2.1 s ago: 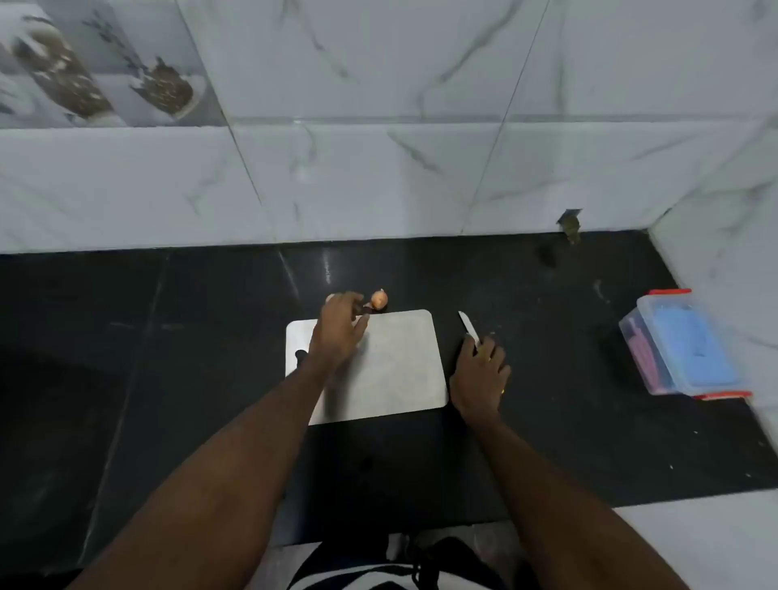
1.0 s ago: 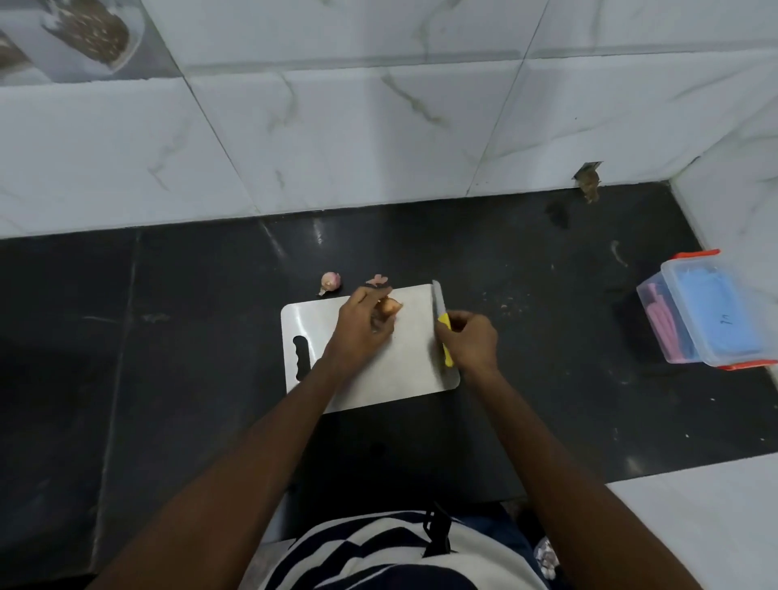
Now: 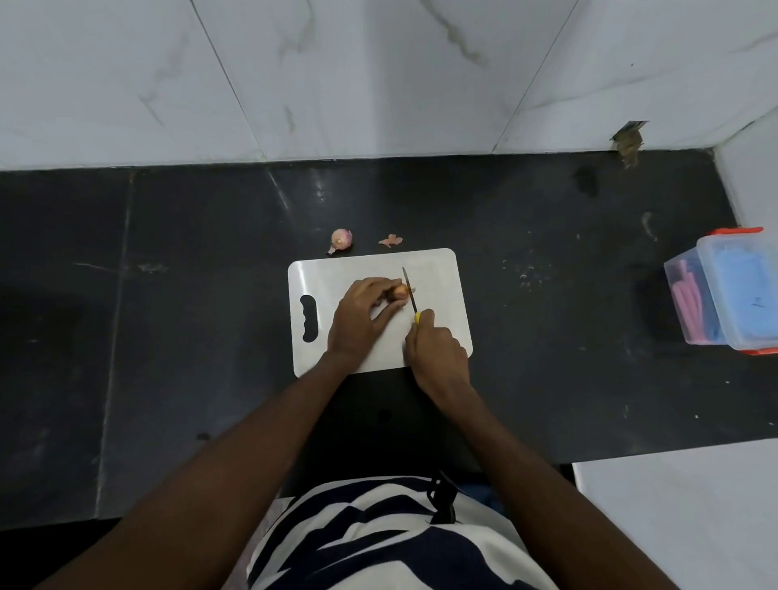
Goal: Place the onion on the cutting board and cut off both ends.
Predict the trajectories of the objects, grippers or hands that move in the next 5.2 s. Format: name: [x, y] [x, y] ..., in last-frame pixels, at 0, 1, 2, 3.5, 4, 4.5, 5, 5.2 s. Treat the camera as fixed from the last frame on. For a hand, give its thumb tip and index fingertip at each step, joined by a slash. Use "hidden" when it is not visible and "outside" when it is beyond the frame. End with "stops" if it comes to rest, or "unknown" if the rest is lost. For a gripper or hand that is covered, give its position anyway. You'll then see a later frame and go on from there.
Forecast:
small orange-skinned onion: [399, 292] [403, 290] [389, 303] [395, 297] [395, 294] [395, 294] [389, 304] [378, 305]
yellow-handled knife: [415, 309] [416, 316] [413, 314] [410, 312] [408, 310] [409, 324] stops
left hand: [401, 301]/[396, 283] [405, 296]/[399, 280] [389, 311]/[383, 297] [398, 298]/[395, 288] [399, 300]/[395, 287] [397, 297]/[392, 284] [396, 312]/[392, 289] [381, 312]/[378, 293]
right hand: [416, 324]/[424, 329] [428, 340]/[428, 330] [431, 338]/[426, 331] [415, 322]/[425, 327] [410, 320]/[420, 329] [413, 338]/[420, 340] [418, 343]/[418, 347] [418, 343]/[419, 348]

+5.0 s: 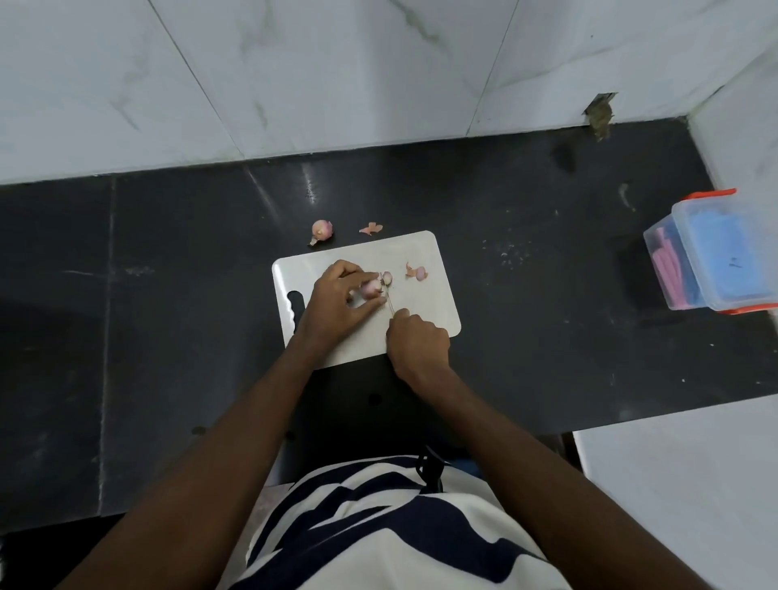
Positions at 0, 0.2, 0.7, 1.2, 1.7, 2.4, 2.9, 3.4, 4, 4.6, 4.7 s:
small orange-skinned onion: [371, 288] [360, 291] [357, 289] [354, 286] [326, 289] stops
small pink onion: [321, 230] [321, 230] [321, 230] [321, 230] [321, 230] [327, 231] [378, 282] stops
yellow-handled knife: [393, 310] [393, 310] [423, 301] [416, 325] [433, 315] [407, 306] [409, 301] [397, 295] [394, 294] [392, 290] [389, 289]
left hand: [380, 297]/[374, 275] [364, 298]/[361, 280] [365, 297]/[355, 277] [362, 295]/[352, 275] [334, 297]/[329, 278] [337, 236]/[327, 221] [385, 290]/[380, 270] [377, 285]/[372, 274] stops
right hand: [403, 326]/[404, 330] [403, 326]/[404, 331] [431, 317]/[434, 317] [423, 333]/[437, 345] [436, 324]/[447, 337] [410, 314]/[420, 328] [410, 311]/[420, 321] [398, 304]/[411, 311] [396, 305]/[408, 311] [394, 301]/[404, 306] [390, 300]/[402, 304]

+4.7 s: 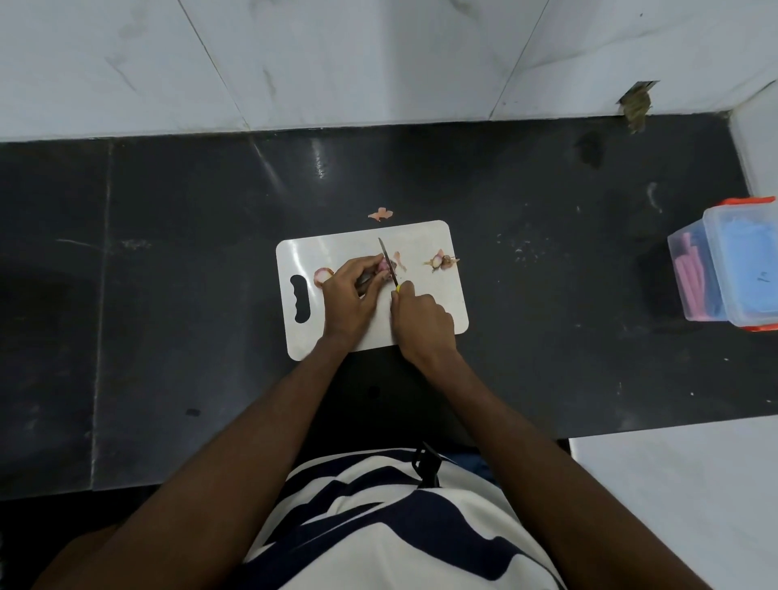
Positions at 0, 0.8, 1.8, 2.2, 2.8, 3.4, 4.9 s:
small pink onion: [382, 266] [384, 265] [384, 267] [386, 268] [363, 267] [395, 273] [390, 268]
yellow-handled knife: [395, 280] [394, 269] [411, 305] [411, 305] [418, 304] [430, 290] [404, 296]
left hand: [383, 272]/[380, 259] [383, 271]/[377, 258] [370, 272]/[373, 255] [394, 273]/[396, 260] [367, 277]/[365, 253] [400, 282]/[399, 261] [384, 273]/[381, 255]
right hand: [396, 293]/[407, 297] [398, 282]/[408, 286] [421, 326]/[423, 329] [427, 327]/[425, 326] [430, 328]/[430, 326] [433, 304]/[439, 310] [407, 308]/[417, 313]

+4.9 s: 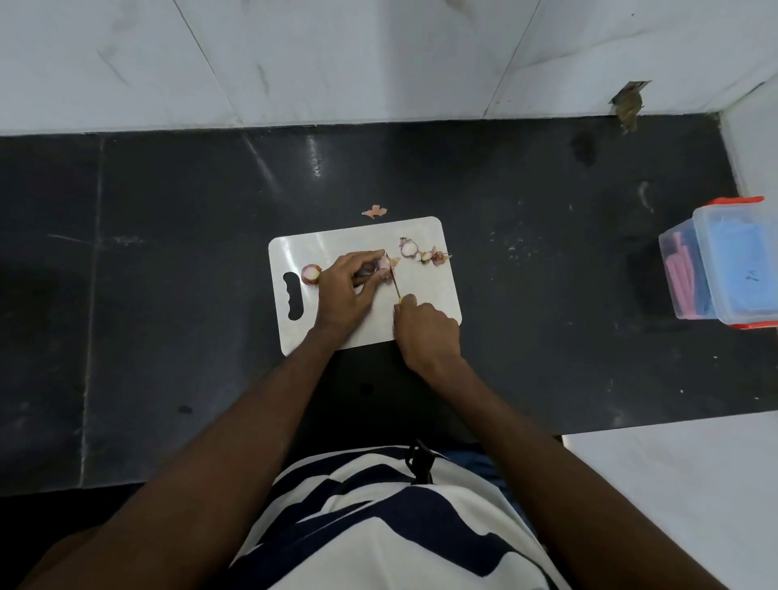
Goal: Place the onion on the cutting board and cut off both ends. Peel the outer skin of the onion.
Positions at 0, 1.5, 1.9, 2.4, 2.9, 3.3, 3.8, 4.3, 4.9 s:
small pink onion: [383, 265] [379, 269] [386, 271] [408, 257] [361, 265] [379, 265] [393, 258] [406, 260] [401, 254]
yellow-handled knife: [397, 293] [450, 288] [442, 286] [451, 285] [465, 267] [397, 264] [409, 263] [418, 258] [430, 236]
left hand: [377, 270]/[374, 252] [382, 277]/[372, 257] [402, 281]/[397, 253] [416, 266]/[408, 230] [368, 268]/[359, 258] [382, 271]/[385, 255] [393, 266]/[409, 251] [409, 267]/[426, 253] [402, 264]/[397, 244]
right hand: [400, 305]/[410, 311] [454, 293]/[463, 311] [446, 293]/[456, 307] [455, 292]/[464, 298] [467, 280]/[469, 291] [405, 279]/[396, 290] [415, 278]/[410, 288] [425, 272]/[417, 270] [429, 251]/[423, 253]

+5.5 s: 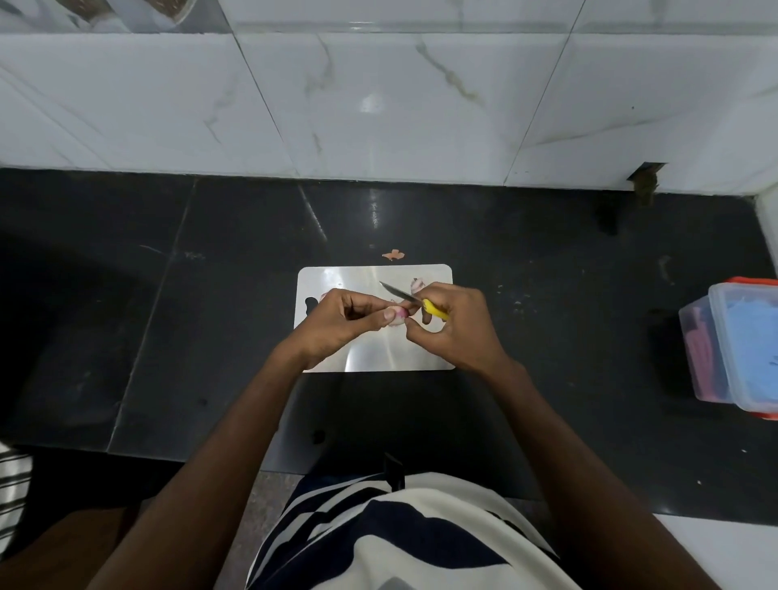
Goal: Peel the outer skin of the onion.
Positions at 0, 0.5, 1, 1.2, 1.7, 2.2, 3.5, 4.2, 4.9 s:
yellow-handled knife: [418, 303] [427, 305] [435, 299] [443, 298] [431, 302] [448, 303] [448, 289] [439, 294] [427, 307]
left hand: [390, 313]/[397, 307] [391, 313]/[395, 322] [392, 316]/[399, 325] [397, 314]/[404, 317] [408, 314]/[412, 308] [409, 317]/[413, 306] [402, 323]/[404, 295] [410, 317]/[404, 298] [405, 322]/[404, 306]
right hand: [404, 318]/[410, 313] [401, 319]/[404, 315] [408, 316]/[407, 313] [410, 313]/[411, 311] [409, 308]/[417, 313] [415, 312]/[417, 309] [416, 306]/[419, 300] [420, 303]/[429, 302] [414, 319]/[420, 317]

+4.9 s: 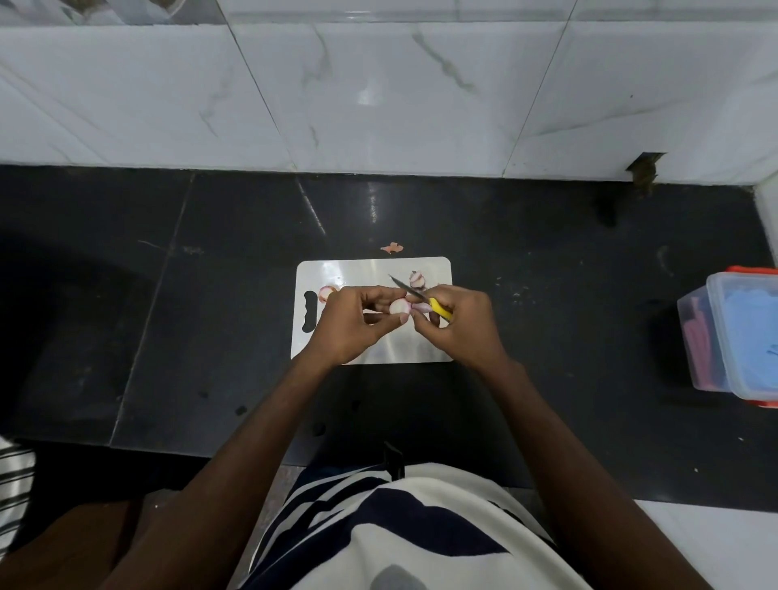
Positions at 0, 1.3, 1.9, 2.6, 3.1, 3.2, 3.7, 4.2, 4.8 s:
small orange-skinned onion: [327, 293] [327, 293] [327, 293] [327, 293] [327, 293] [327, 293] [330, 296] [364, 294] [384, 292]
small pink onion: [400, 309] [391, 324] [348, 302] [361, 323] [379, 298] [377, 296] [370, 297] hidden hidden
yellow-handled knife: [425, 299] [429, 286] [419, 291] [434, 320] [415, 332] [411, 326] [408, 325] [385, 300] [393, 293]
left hand: [404, 314]/[403, 298] [396, 334]/[388, 319] [355, 306]/[346, 301] [368, 327]/[361, 320] [380, 301]/[379, 291] [378, 299]/[376, 290] [331, 307]/[332, 289] [349, 294]/[361, 279] [377, 300]/[374, 277]
right hand: [412, 311]/[418, 308] [426, 288]/[431, 285] [412, 298]/[425, 289] [430, 335]/[434, 335] [417, 346]/[417, 344] [413, 341]/[412, 339] [409, 335]/[405, 338] [369, 296]/[381, 324] [400, 300]/[390, 323]

